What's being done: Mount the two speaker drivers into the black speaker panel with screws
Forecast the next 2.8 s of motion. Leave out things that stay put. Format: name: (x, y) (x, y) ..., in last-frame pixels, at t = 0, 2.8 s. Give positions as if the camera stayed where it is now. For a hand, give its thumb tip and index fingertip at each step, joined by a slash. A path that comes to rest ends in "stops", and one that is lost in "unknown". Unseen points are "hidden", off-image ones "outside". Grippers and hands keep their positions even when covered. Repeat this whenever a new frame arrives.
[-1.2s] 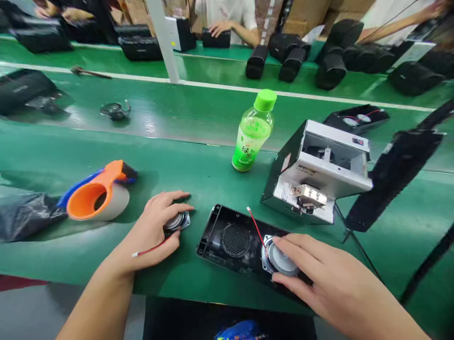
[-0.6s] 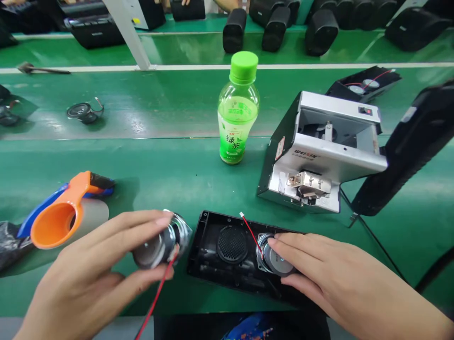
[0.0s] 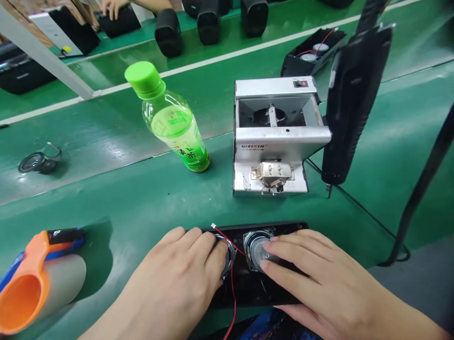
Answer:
round silver speaker driver with red wire: (260, 250) (263, 233)
left hand: (208, 264)/(224, 253) (223, 274)/(219, 247)
right hand: (282, 283)/(265, 272) (302, 260)/(289, 256)

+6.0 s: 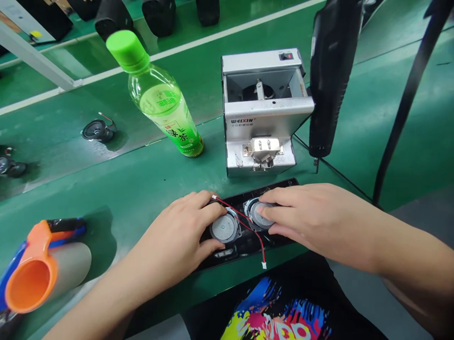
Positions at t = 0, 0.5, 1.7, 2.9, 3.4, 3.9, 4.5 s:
black electric screwdriver: (332, 76) (332, 76) outside hidden hidden hidden hidden
left hand: (217, 238)/(223, 219) (217, 239)/(223, 219) (245, 228)/(263, 209) (268, 240)/(256, 215) (270, 239)/(253, 217) (265, 239)/(257, 216) (268, 240)/(255, 219)

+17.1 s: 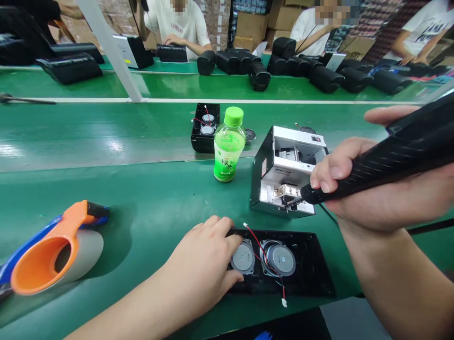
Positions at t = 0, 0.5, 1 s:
black electric screwdriver: (390, 156) (380, 179) (368, 210)

